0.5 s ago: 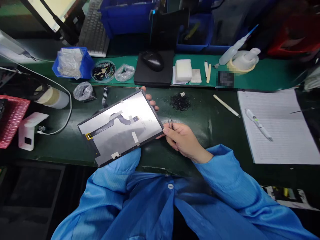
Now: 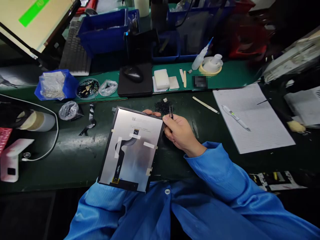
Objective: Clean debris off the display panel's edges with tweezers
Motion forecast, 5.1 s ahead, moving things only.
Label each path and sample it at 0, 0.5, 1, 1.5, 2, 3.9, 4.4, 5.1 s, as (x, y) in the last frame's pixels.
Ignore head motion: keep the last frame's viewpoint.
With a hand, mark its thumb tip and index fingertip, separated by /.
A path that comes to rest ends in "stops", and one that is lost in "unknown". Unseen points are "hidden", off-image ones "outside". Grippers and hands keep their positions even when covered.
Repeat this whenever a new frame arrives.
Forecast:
display panel with flex cable: (131, 149) (128, 153) (132, 156) (139, 159) (143, 159) (144, 160) (142, 160) (137, 160)
metal tweezers: (171, 113) (164, 118) (166, 119) (167, 118) (170, 117) (172, 117) (170, 119) (170, 124)
right hand: (162, 115)/(164, 125) (158, 122)/(158, 130) (158, 128)/(158, 127) (162, 126)/(158, 125) (163, 126)/(159, 124) (164, 127)/(160, 127) (162, 128)/(152, 124) (159, 129)/(149, 124)

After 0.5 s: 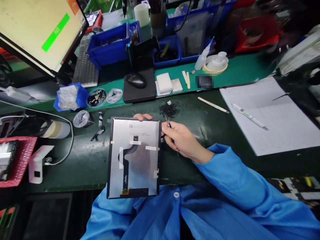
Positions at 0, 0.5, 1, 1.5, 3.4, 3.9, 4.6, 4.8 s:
display panel with flex cable: (134, 157) (139, 160) (145, 164) (148, 163) (150, 164) (148, 164) (143, 164) (143, 164)
metal tweezers: (168, 122) (170, 123) (171, 122) (173, 120) (176, 121) (174, 122) (175, 128) (174, 125)
right hand: (161, 126)/(163, 133) (163, 132)/(163, 131) (166, 130)/(163, 129) (167, 130)/(163, 128) (168, 131)/(165, 131) (167, 132)/(156, 128) (164, 133)/(154, 129) (164, 131)/(157, 129)

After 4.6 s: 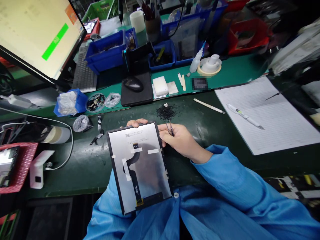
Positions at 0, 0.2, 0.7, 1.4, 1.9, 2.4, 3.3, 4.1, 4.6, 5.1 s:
display panel with flex cable: (141, 167) (140, 166) (147, 167) stops
metal tweezers: (170, 130) (170, 127) (171, 123) (174, 124) stops
left hand: (120, 129)/(137, 129) (119, 130)/(138, 130) (122, 139)/(143, 136) (123, 137)/(144, 136) (125, 137)/(145, 136) (127, 136)/(147, 136) (127, 134)/(146, 135) (128, 133)/(146, 136) (126, 135)/(145, 136) (126, 136)/(145, 136)
right hand: (160, 136)/(151, 132) (160, 133)/(154, 132) (161, 133)/(160, 132) (163, 135)/(161, 133) (163, 133)/(162, 132) (165, 133)/(162, 133) (164, 132)/(160, 131) stops

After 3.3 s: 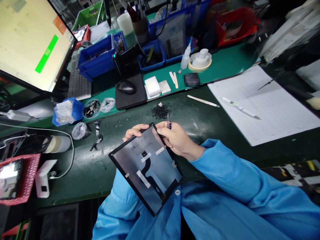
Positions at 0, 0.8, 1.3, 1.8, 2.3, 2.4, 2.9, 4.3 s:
display panel with flex cable: (146, 168) (146, 169) (145, 169) (145, 169) (139, 172) (134, 172) (123, 165) (119, 167)
metal tweezers: (169, 123) (169, 122) (169, 122) (169, 122) (168, 127) (166, 130) (160, 137) (157, 142)
left hand: (121, 138)/(140, 137) (122, 138)/(140, 138) (120, 139)/(139, 138) (120, 140)/(139, 138) (114, 135)/(131, 133) (113, 135)/(130, 132) (119, 125)/(132, 132) unknown
right hand: (158, 133)/(154, 132) (159, 134)/(155, 132) (158, 134)/(154, 132) (157, 132)/(154, 131) (154, 135)/(149, 134) (152, 138)/(149, 137) (150, 145)/(151, 146) (151, 147)/(155, 152)

